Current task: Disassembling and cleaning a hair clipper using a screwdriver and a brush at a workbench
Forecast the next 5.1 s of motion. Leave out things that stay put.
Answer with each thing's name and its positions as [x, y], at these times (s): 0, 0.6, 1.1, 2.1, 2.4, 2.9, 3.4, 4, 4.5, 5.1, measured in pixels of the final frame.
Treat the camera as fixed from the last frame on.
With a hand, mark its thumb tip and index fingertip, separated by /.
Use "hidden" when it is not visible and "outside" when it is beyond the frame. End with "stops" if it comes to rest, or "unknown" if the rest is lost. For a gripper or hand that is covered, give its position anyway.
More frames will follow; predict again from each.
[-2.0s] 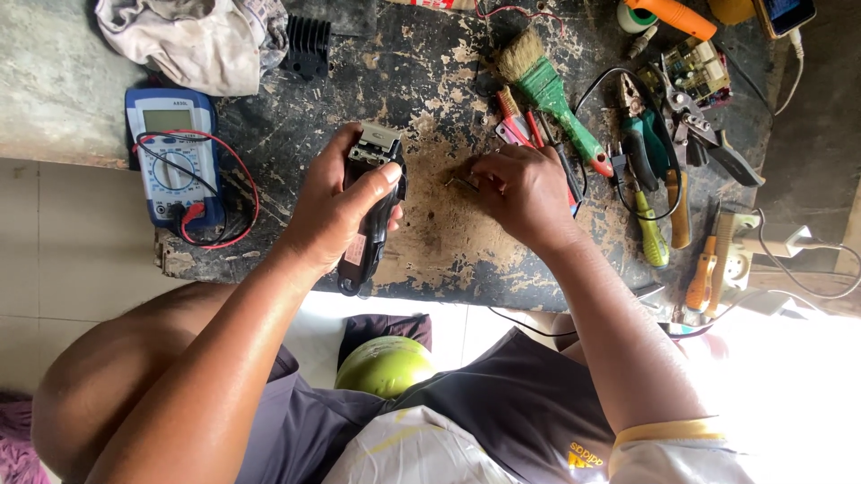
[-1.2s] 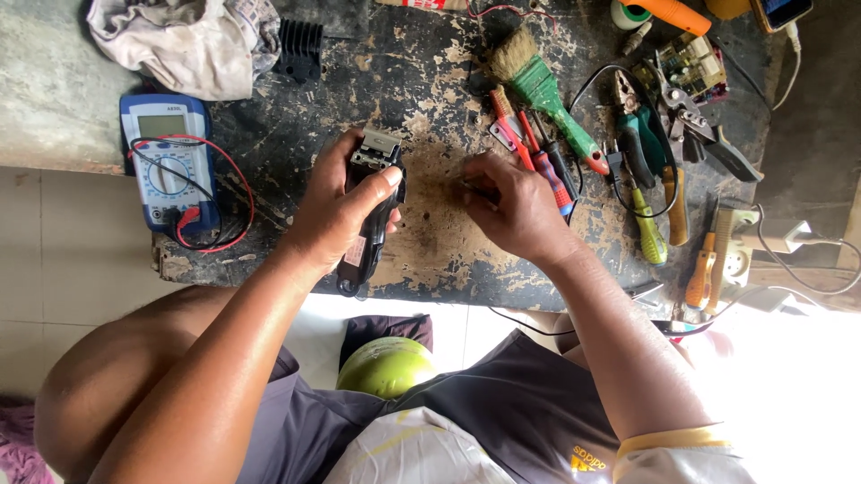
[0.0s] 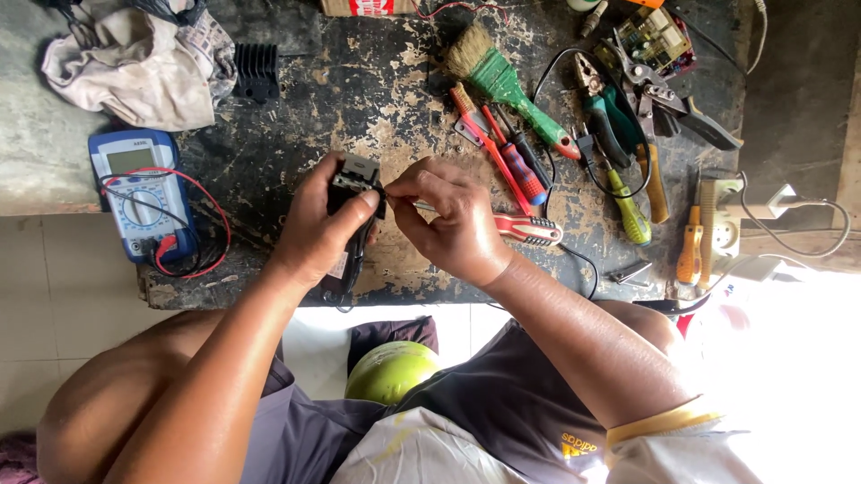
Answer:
black hair clipper: [351, 226] [354, 228] [357, 231] [368, 228] [371, 225] [373, 225] [372, 225] [368, 225] [362, 230] [355, 234]
left hand: [376, 197]/[371, 180] [376, 195]/[373, 179] [370, 188]/[370, 175] [365, 193]/[369, 167] [365, 184]/[363, 159] [362, 184]/[363, 148] [356, 188]/[364, 155] [361, 191]/[365, 164] [363, 197]/[358, 157] [381, 198]/[375, 179]
right hand: [393, 196]/[389, 197] [392, 202]/[386, 190] [389, 198]/[381, 188] [397, 185]/[396, 181] [396, 187]/[395, 179] [402, 182]/[400, 176] [404, 183]/[401, 181] [399, 187]/[395, 181] [388, 196]/[389, 191] [369, 214]/[370, 204]

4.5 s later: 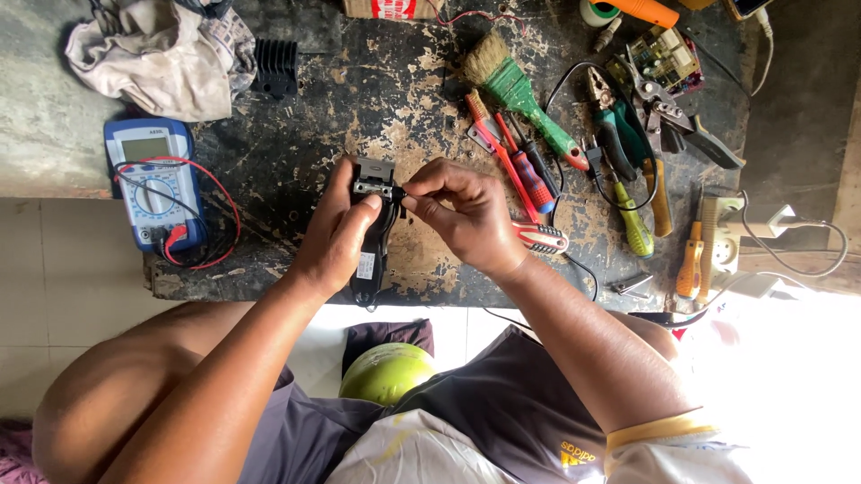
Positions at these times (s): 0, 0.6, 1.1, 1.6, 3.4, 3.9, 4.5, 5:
black hair clipper: [373, 230] [366, 234] [356, 230] stops
red screwdriver with red and blue handle: [522, 165] [522, 165] [508, 136] [515, 142] [450, 196] stops
left hand: [376, 198]/[371, 158] [395, 199]/[388, 181] [382, 192]/[377, 175] [381, 191]/[377, 174] [378, 180]/[368, 168] [376, 178]/[365, 169] [371, 174]/[362, 170] [368, 175]/[361, 167]
right hand: [402, 198]/[404, 193] [384, 215]/[385, 205] [514, 161]/[514, 150] [500, 161]/[516, 159] [457, 198]/[450, 198] [455, 196]/[447, 200] stops

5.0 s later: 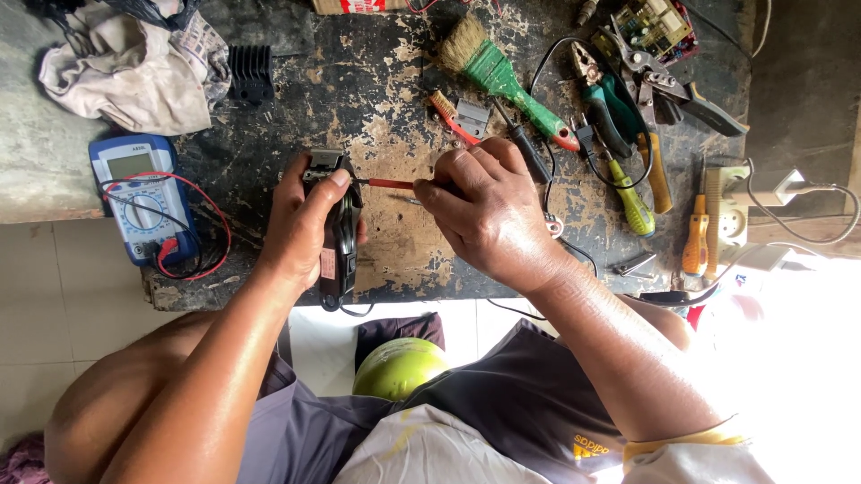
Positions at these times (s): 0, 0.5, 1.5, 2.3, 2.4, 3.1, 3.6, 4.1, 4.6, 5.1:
black hair clipper: [338, 229] [334, 222] [334, 225] [334, 223] [335, 223] [339, 224] [357, 228] stops
red screwdriver with red and blue handle: [413, 186] [411, 187] [430, 196] [431, 194] [431, 198] [442, 203] [410, 179] [403, 195] [405, 182] [416, 171]
left hand: [347, 173]/[342, 166] [353, 176]/[340, 160] [347, 181]/[344, 171] [338, 176]/[344, 170] [338, 176]/[344, 169] [343, 176]/[347, 170] [362, 185]/[365, 166] [359, 188]/[363, 170] stops
right hand: [426, 189]/[424, 196] [430, 192]/[420, 195] [439, 202]/[428, 186] [446, 194]/[439, 190] [443, 207]/[441, 187] [439, 209]/[443, 200] [389, 204]/[387, 191] [396, 207]/[392, 199] [388, 210]/[388, 202] [384, 202]/[389, 200]

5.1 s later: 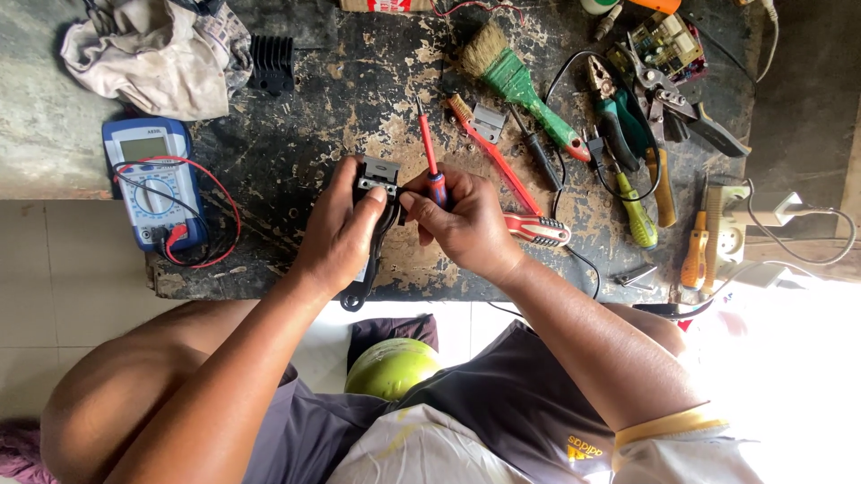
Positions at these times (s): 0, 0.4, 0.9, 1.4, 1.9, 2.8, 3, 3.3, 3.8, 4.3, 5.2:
black hair clipper: [373, 230] [369, 232] [366, 234] [369, 218] [377, 216] [372, 226] [367, 236] [344, 222] [341, 216] [338, 216] [333, 206]
red screwdriver with red and blue handle: [433, 172] [421, 190] [413, 201] [423, 193] [432, 187] [434, 182] [435, 190] [441, 204] [447, 208] [438, 201] [439, 212]
left hand: [375, 189]/[381, 166] [366, 183]/[381, 174] [361, 180]/[379, 182] [359, 184]/[379, 181] [361, 187]/[384, 167] [395, 204]/[391, 175] [377, 203]/[390, 181] [352, 187]/[365, 160] [340, 179]/[353, 154] [348, 188]/[356, 164] [339, 185]/[347, 151]
right hand: [400, 202]/[404, 200] [407, 205]/[412, 194] [406, 208]/[406, 199] [403, 213]/[407, 204] [405, 212]/[411, 204] [403, 216]/[409, 203] [404, 220]/[405, 191] [446, 227]/[438, 200] [459, 221]/[442, 205] [461, 211]/[441, 199] [443, 229]/[446, 218]

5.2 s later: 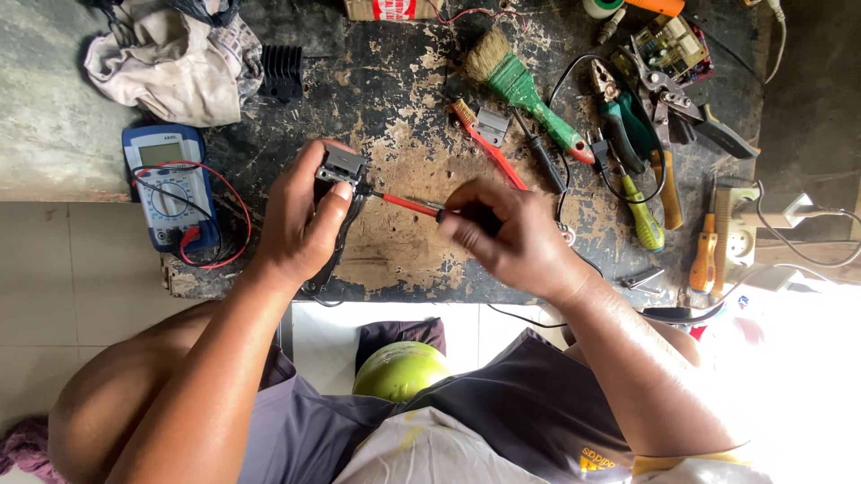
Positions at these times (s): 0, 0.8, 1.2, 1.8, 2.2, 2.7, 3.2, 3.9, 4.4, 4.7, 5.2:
black hair clipper: [338, 208] [337, 205] [335, 203] [341, 204] [346, 204] [349, 203] [378, 211] [377, 216] [327, 198] stops
red screwdriver with red and blue handle: [440, 214] [441, 216] [438, 218] [443, 222] [444, 222] [447, 218] [440, 201] [435, 195] [428, 215] stops
left hand: [343, 187]/[352, 155] [361, 199]/[354, 155] [356, 195]/[351, 156] [383, 209]/[355, 152] [378, 206]/[358, 157] [379, 211]/[359, 153] [405, 217]/[386, 161] [401, 222]/[382, 170] [363, 205]/[345, 149] stops
right hand: [444, 230]/[447, 220] [446, 231]/[447, 221] [442, 231]/[445, 220] [446, 240]/[450, 223] [447, 243]/[448, 226] [455, 238]/[453, 222] [407, 214]/[407, 204] [399, 216]/[401, 219] [437, 233]/[422, 211] stops

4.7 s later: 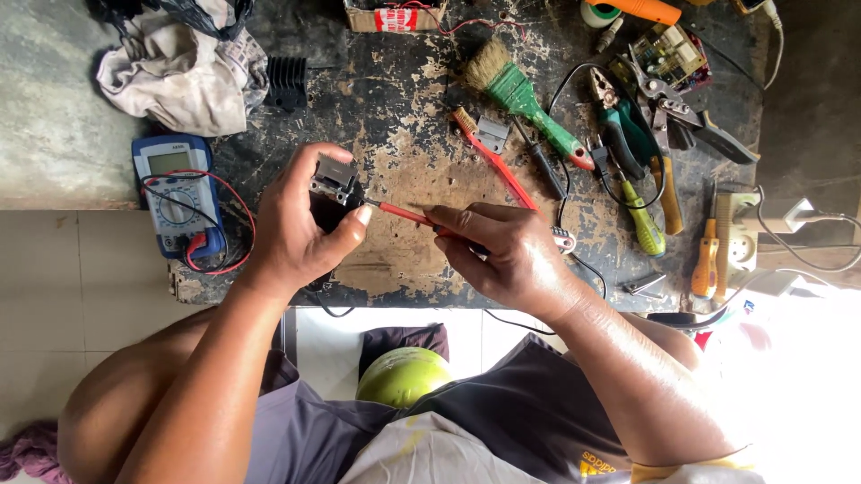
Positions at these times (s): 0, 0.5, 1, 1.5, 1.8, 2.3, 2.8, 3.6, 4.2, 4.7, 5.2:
black hair clipper: [331, 210] [332, 210] [329, 209] [333, 210] [332, 208] [334, 207] [337, 207] [339, 208] [343, 213] [358, 226] [393, 231]
red screwdriver with red and blue handle: [432, 222] [431, 224] [423, 218] [431, 223] [429, 227] [427, 227] [428, 224] [429, 228] [430, 233] [517, 159] [523, 171]
left hand: [365, 212]/[347, 155] [365, 215]/[348, 157] [364, 217]/[342, 159] [366, 214]/[343, 157] [366, 214]/[344, 157] [365, 212]/[346, 153] [365, 212]/[348, 150] [369, 210]/[350, 150] [371, 221]/[355, 164] [369, 182]/[367, 150] [390, 176]/[393, 165]
right hand: [440, 238]/[423, 217] [440, 238]/[422, 219] [436, 229]/[421, 215] [436, 233]/[431, 212] [434, 247]/[437, 226] [441, 227]/[437, 233] [434, 236]/[435, 232] [430, 248]/[433, 231] [438, 246]/[437, 236] [520, 177]/[528, 171] [426, 214]/[426, 201]

